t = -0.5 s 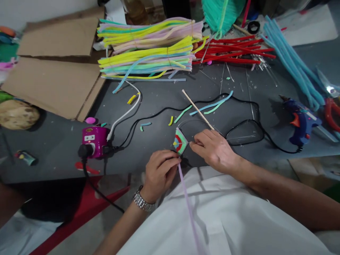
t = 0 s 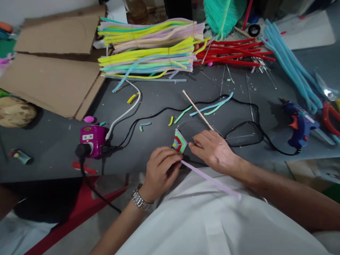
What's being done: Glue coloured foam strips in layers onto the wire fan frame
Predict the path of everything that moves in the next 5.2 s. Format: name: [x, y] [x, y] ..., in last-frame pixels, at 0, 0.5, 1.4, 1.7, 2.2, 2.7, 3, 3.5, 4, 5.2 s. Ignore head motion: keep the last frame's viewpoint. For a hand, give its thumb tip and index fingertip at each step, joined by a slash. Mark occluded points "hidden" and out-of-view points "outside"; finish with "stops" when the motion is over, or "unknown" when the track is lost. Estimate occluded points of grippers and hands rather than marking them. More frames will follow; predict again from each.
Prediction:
thin wooden stick: [199, 110] [199, 110] [199, 110] [195, 104] [191, 85] [175, 99] [173, 101] [180, 104] [179, 107] [185, 112]
long lilac foam strip: [210, 179] [214, 178] [205, 177] [210, 168] [214, 170] [217, 174] [218, 173] [217, 175] hidden [215, 177]
left hand: [179, 162]/[183, 159] [184, 160]/[189, 155] [182, 159]/[184, 146] stops
right hand: [194, 146]/[192, 148] [193, 148]/[191, 149] [193, 150]/[193, 150] [204, 116]/[207, 120] [184, 113]/[191, 112] [170, 121]/[173, 126] [171, 122]/[172, 127] [174, 123]/[173, 128] [174, 125]/[172, 129] [175, 126]/[174, 131]

